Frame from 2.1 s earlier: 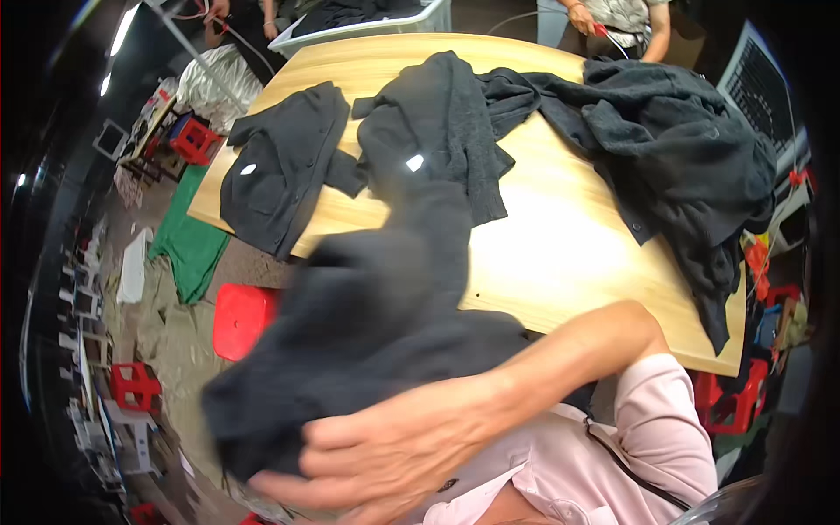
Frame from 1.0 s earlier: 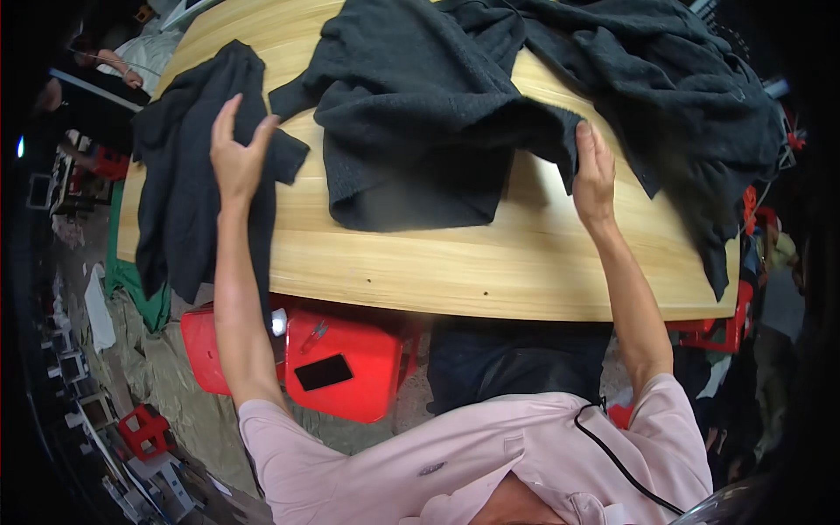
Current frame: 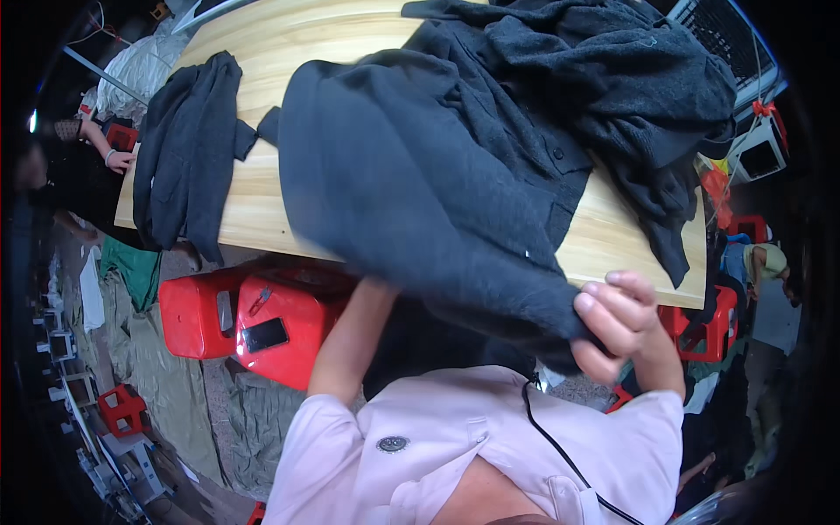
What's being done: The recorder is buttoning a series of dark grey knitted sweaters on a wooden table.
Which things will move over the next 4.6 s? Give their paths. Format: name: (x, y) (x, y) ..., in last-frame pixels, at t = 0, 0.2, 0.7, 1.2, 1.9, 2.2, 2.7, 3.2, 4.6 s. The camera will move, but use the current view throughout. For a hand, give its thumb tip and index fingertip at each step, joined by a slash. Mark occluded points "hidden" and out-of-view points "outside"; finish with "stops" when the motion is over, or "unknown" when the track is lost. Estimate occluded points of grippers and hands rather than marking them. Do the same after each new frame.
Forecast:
dark grey knitted cardigan: (427, 184) (444, 182) (447, 212) (437, 185) (465, 196) (452, 201) (456, 209) (350, 175) (465, 178)
left hand: (415, 208)/(421, 184) (314, 219)/(352, 192) (327, 235)/(351, 219) (298, 212)/(266, 195) (346, 141)/(345, 126) (339, 150)/(336, 122) (238, 148)/(227, 137) unknown
right hand: (583, 306)/(587, 324) (586, 312)/(589, 311) (569, 348)/(560, 329) (558, 174)/(570, 154) (637, 249)/(636, 243) (627, 222)/(632, 214) (675, 311)/(684, 308) (511, 456)/(529, 439) (614, 239)/(613, 238)

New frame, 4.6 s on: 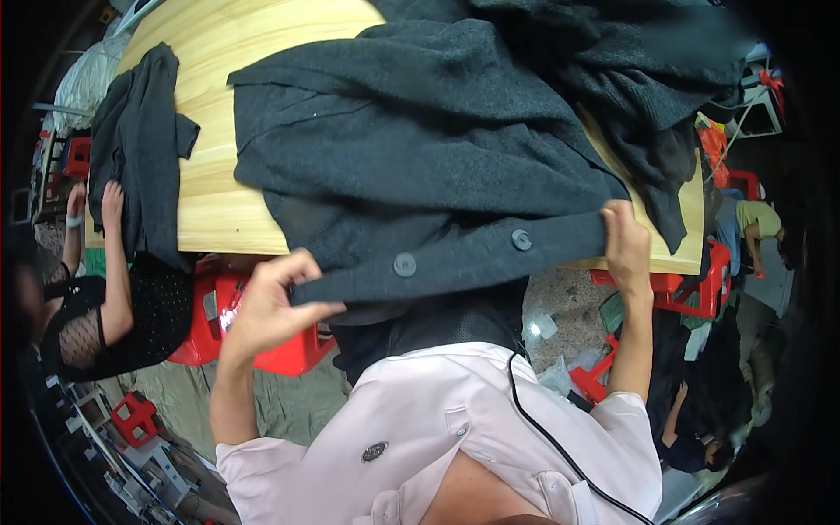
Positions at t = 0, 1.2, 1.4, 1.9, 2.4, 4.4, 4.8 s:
dark grey knitted cardigan: (420, 164) (420, 154) (404, 170) (407, 172) (380, 169) (404, 181) (405, 177)
left hand: (337, 302)/(310, 290) (286, 97)/(294, 70) (279, 177)/(294, 155) (260, 191)/(268, 175) (285, 218)/(288, 205) (303, 231)/(298, 224) (319, 244)/(305, 239)
right hand: (605, 209)/(605, 207) (606, 103)/(611, 89) (593, 163)/(583, 145) (608, 145)/(593, 117) (324, 260)/(304, 248) (318, 235)/(316, 234) (362, 237)/(357, 227)

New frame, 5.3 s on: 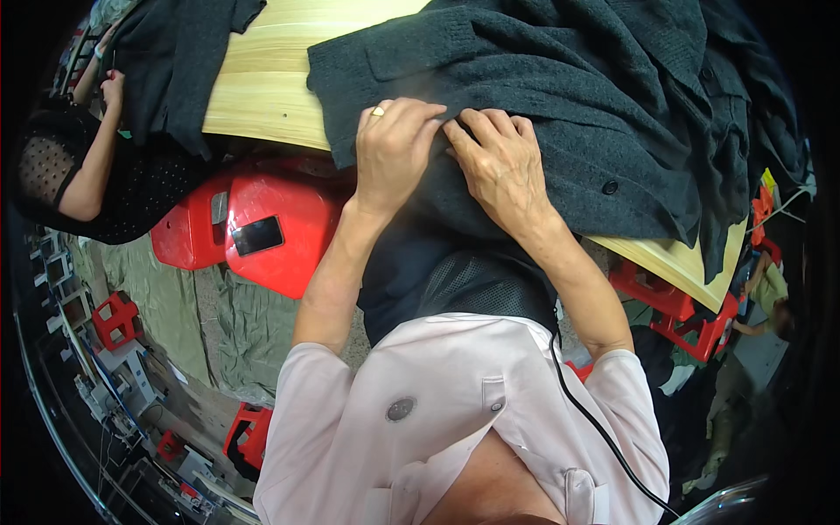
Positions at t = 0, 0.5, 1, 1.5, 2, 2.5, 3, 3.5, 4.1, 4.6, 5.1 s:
dark grey knitted cardigan: (525, 105) (528, 110) (525, 107) (524, 111) (537, 108) (553, 116) (542, 112) (528, 110) (520, 115) (559, 119) (583, 128)
left hand: (433, 121)/(440, 108) (436, 131)/(434, 123) (443, 155)/(437, 138) (441, 137)/(439, 136) (460, 147)/(465, 124) (511, 138)/(527, 126) (521, 139)/(521, 137) (520, 157)/(522, 141) (515, 142)/(526, 138) (512, 154)/(517, 143) (595, 127)/(605, 122)
right hand: (465, 146)/(456, 125) (460, 149)/(459, 142) (462, 150)/(468, 151) (464, 148)/(470, 151) (525, 174)/(528, 154) (532, 165)/(530, 149) (540, 163)/(542, 147) (541, 165)/(543, 154) (538, 158)/(543, 160) (572, 189)/(582, 175) (590, 196)/(589, 176)

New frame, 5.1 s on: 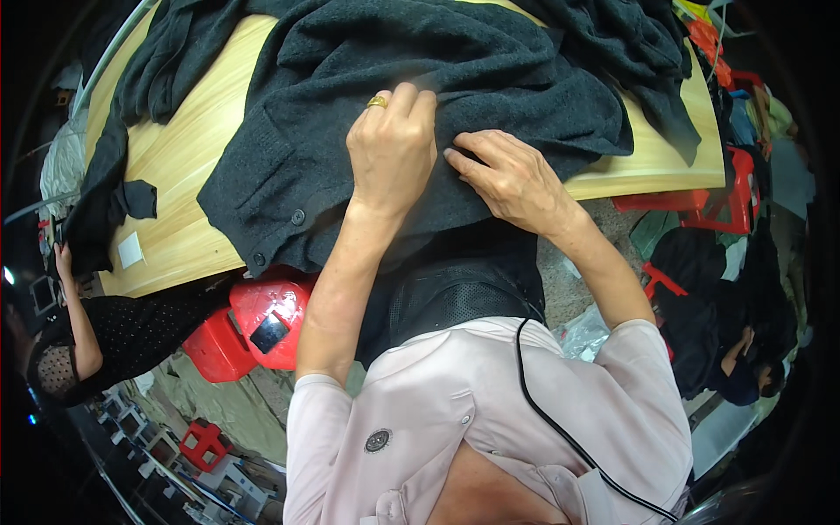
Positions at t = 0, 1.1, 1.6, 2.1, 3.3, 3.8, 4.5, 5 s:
dark grey knitted cardigan: (420, 118) (430, 113) (370, 134) (292, 133) (73, 242) (115, 226) (125, 230) (125, 230)
dark grey knitted cardigan: (184, 46) (184, 46) (184, 46) (184, 46) (184, 46) (102, 113) (316, 122) (337, 114)
left hand: (429, 108)/(432, 98) (458, 164)/(457, 147) (458, 162)/(453, 153) (440, 200)/(437, 162) (127, 292)/(107, 293) (213, 208)/(179, 200) (318, 226)/(323, 216) (292, 153)/(246, 110)
right hand: (476, 171)/(462, 154) (476, 170)/(479, 163) (477, 160)/(479, 160) (521, 136)/(525, 107) unknown

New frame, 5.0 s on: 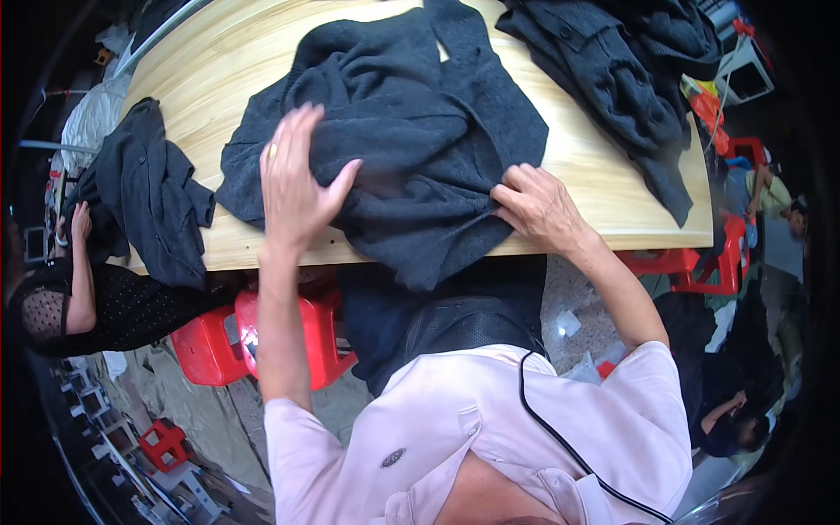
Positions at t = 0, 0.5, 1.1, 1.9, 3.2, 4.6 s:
dark grey knitted cardigan: (394, 144) (399, 152) (342, 224) (395, 73) (409, 153) (406, 174)
left hand: (351, 168)/(322, 117) (273, 228)/(232, 230) (182, 319)/(180, 293) unknown
right hand: (496, 215)/(498, 198) (477, 222)/(495, 165) (543, 189)/(535, 177) (707, 82)/(689, 38) (608, 174)/(621, 180) (569, 84)/(555, 72)

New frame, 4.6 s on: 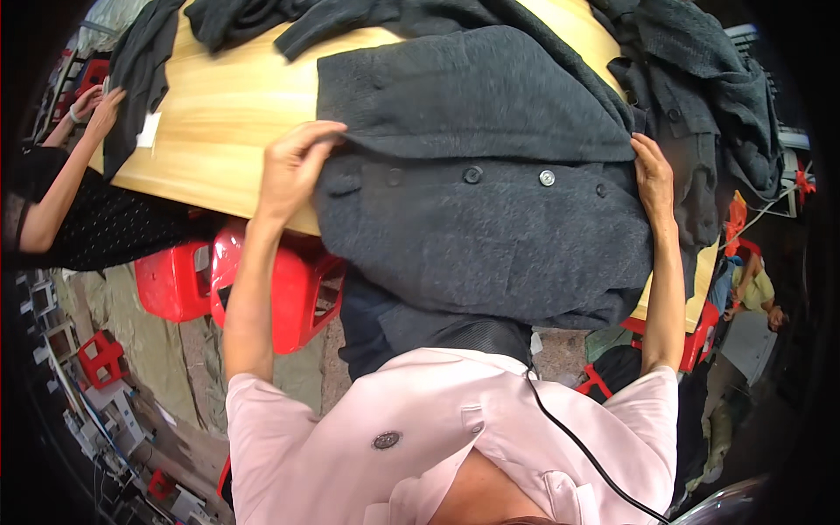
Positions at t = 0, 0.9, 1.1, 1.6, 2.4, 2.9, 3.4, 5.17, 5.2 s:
dark grey knitted cardigan: (479, 177) (474, 192) (465, 193) (468, 193) (474, 195) (469, 198) (470, 201) (487, 196) (487, 195)
left hand: (326, 133)/(338, 119) (340, 136)/(344, 129) (353, 148)/(359, 142) (360, 167)/(360, 162) (359, 191)/(359, 180) (352, 180)/(351, 174) (348, 185)/(351, 177) (398, 184)/(398, 174) (402, 184)/(403, 174)
right hand: (645, 152)/(638, 135) (396, 198)/(392, 181) (372, 210)/(357, 196) (367, 199)/(362, 198) (376, 188)/(379, 188) (371, 192)/(375, 192) (367, 193)/(370, 170) (431, 211)/(425, 192) (432, 213)/(425, 196)

